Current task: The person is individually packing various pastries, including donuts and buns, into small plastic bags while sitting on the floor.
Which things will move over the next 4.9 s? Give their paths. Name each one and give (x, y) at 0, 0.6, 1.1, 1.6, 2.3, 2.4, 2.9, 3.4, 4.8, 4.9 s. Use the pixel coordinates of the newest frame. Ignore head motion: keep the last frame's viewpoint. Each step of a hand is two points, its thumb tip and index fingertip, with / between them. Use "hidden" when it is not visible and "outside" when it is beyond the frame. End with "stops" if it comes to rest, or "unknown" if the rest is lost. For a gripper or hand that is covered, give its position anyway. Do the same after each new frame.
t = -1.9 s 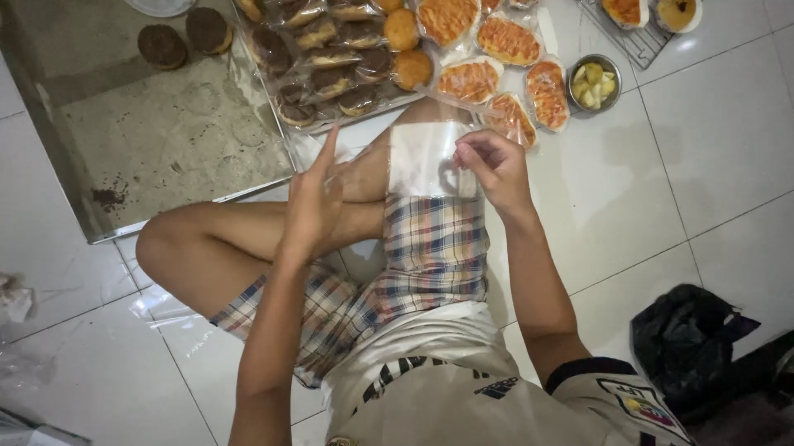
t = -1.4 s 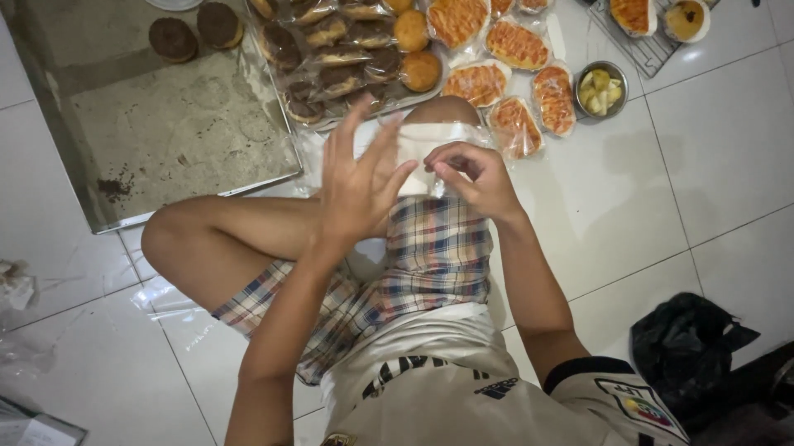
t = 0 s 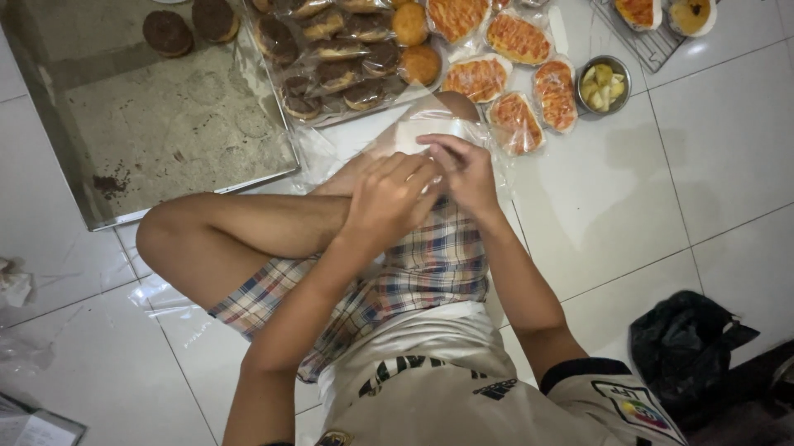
chocolate-topped donut: (167, 33) (167, 33) (167, 33) (167, 33) (167, 33) (167, 33) (167, 33) (167, 33) (149, 60) (153, 64)
small clear plastic bag: (444, 159) (436, 165) (435, 164) (438, 158) (382, 177) (368, 175) (179, 114) (150, 84) (103, 71) (101, 71)
left hand: (438, 181)/(435, 176) (401, 147)/(399, 132) (394, 136)/(396, 130) (399, 183)/(378, 120) (383, 178)/(375, 136) (342, 163)/(355, 134) (215, 130)/(149, 85) (174, 93)/(115, 60) (137, 75)/(84, 49) (137, 77)/(79, 49)
right hand: (431, 145)/(418, 138) (431, 163)/(414, 160) (418, 185)/(415, 170) (423, 169)/(425, 148) (363, 189)/(360, 160) (355, 186)/(352, 158) (245, 32)/outside (177, 10)/outside (175, 56)/(116, 44) (182, 66)/(120, 49)

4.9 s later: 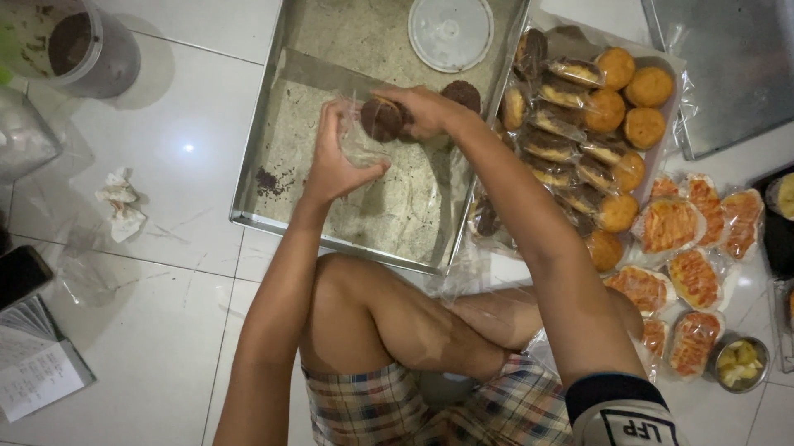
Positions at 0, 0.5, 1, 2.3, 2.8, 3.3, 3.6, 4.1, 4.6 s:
chocolate-topped donut: (382, 118) (402, 123) (551, 205) (628, 373) (613, 391) (616, 375) (624, 381) outside (682, 440)
small clear plastic bag: (362, 136) (367, 143) (455, 205) (622, 394) (607, 400) (611, 387) (621, 396) outside outside
left hand: (390, 160)/(358, 107) (389, 169)/(355, 113) (463, 241)/(464, 166) (638, 424)/(619, 330) (621, 369)/(615, 377) (596, 342)/(590, 344) (596, 350)/(593, 346) (647, 408)/(654, 366) outside/(664, 394)
right hand: (406, 136)/(367, 93) (409, 145)/(400, 91) (539, 254)/(568, 164) (631, 411)/(669, 349) (642, 413)/(645, 350) (671, 415)/(650, 348) (677, 397)/(661, 383) outside outside

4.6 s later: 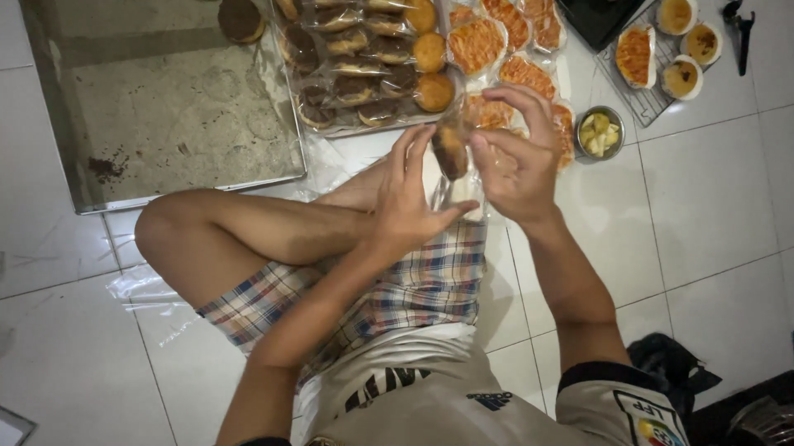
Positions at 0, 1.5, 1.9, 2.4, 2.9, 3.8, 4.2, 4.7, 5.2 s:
chocolate-topped donut: (450, 150) (421, 150) (424, 153) (455, 193) (460, 195) (456, 189) (461, 190) stops
small clear plastic bag: (454, 159) (426, 151) (429, 154) (457, 188) (463, 188) (456, 186) (464, 186) stops
left hand: (480, 204)/(431, 127) (421, 162)/(396, 121) (426, 169)/(397, 114) (452, 201)/(442, 155) (449, 180)/(444, 167) (426, 170)/(427, 172) (474, 155)/(467, 144) (494, 151)/(492, 151) (493, 149)/(492, 149)
right hand: (472, 136)/(468, 134) (563, 217)/(646, 127) (495, 128)/(492, 110) (484, 170)/(480, 164) (494, 185)/(490, 186) (491, 170)/(488, 162) (487, 162)/(489, 153) (491, 157)/(491, 151) (495, 153)/(494, 147)

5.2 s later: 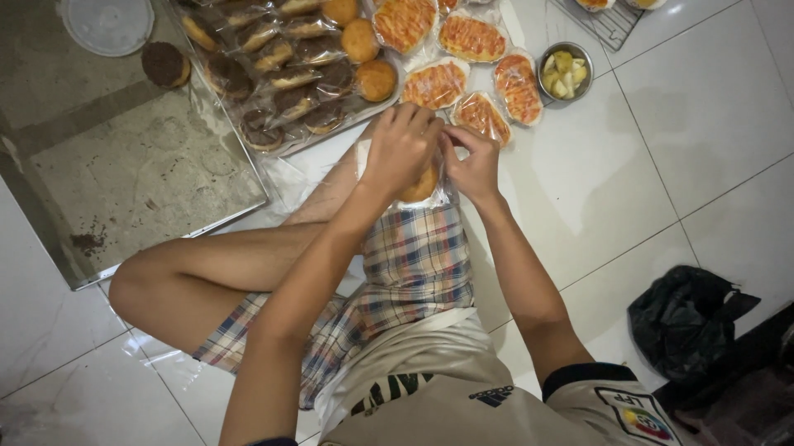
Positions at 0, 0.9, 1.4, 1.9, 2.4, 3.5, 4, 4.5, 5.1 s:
chocolate-topped donut: (421, 183) (415, 179) (417, 179) (414, 178) (414, 177) (414, 177) (413, 173) (413, 168) (412, 165)
small clear plastic bag: (423, 177) (413, 172) (413, 173) (414, 176) (414, 174) (414, 175) (413, 172) (413, 167) (412, 163)
left hand: (437, 129)/(437, 129) (286, 117)/(282, 122) (376, 157)/(371, 145) (389, 155)/(394, 153) (393, 154)/(396, 146) (379, 158)/(389, 155) (372, 151)/(390, 153) (384, 162)/(387, 143) (395, 142)/(389, 129)
right hand: (440, 132)/(437, 128) (455, 138)/(449, 133) (442, 147)/(446, 134) (445, 150)/(441, 145) (442, 154)/(441, 150) (445, 157)/(441, 162) (452, 156)/(440, 164) (442, 160)/(442, 150) (431, 149)/(432, 137)

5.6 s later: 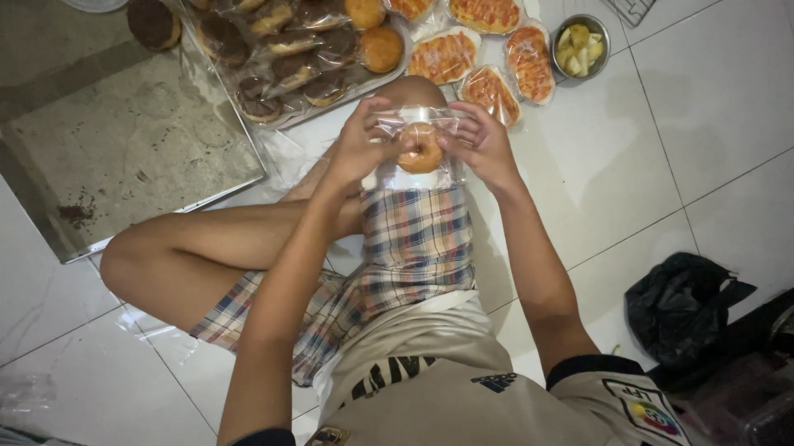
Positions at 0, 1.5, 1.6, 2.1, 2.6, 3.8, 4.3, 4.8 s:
chocolate-topped donut: (419, 147) outside outside outside hidden hidden hidden hidden
small clear plastic bag: (419, 142) outside outside outside hidden hidden hidden hidden
small clear plastic bag: hidden hidden hidden hidden hidden (438, 144) (438, 142) (457, 138)
left hand: (414, 146)/(389, 101) (214, 85)/(213, 92) (230, 97)/(227, 99) (294, 93)/(293, 97) (303, 113)/(291, 103) (421, 165)/(416, 125) (420, 165)/(417, 125) (438, 165)/(433, 120)
right hand: (438, 142)/(452, 103) outside outside outside (375, 7)/outside (466, 143)/(466, 128) (468, 147)/(460, 136) (540, 137)/(538, 141)

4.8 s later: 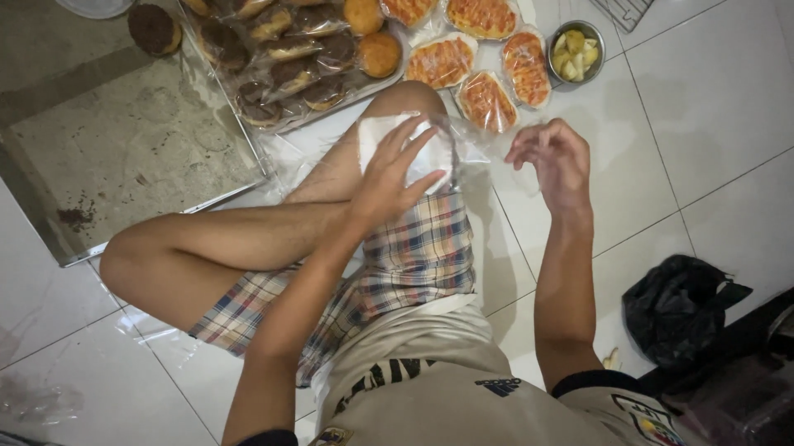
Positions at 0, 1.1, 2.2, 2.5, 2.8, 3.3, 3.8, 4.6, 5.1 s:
small clear plastic bag: (462, 146) (456, 151) (447, 143) (443, 127) (403, 144) (269, 168) (236, 172) (140, 69) (96, 63)
left hand: (443, 173)/(437, 129) (426, 179)/(430, 121) (431, 174)/(423, 116) (402, 141)/(388, 97) (359, 121)/(361, 111) (291, 198)/(216, 148) (244, 190)/(219, 140) (166, 95)/(117, 57) (128, 77)/(62, 42)
right hand: (543, 146)/(541, 150) (508, 167)/(480, 169) (449, 160)/(443, 148) (447, 143)/(435, 134) (387, 149)/(394, 161) (299, 160)/(294, 144) (232, 186)/(226, 168) outside (157, 15)/(151, 34)

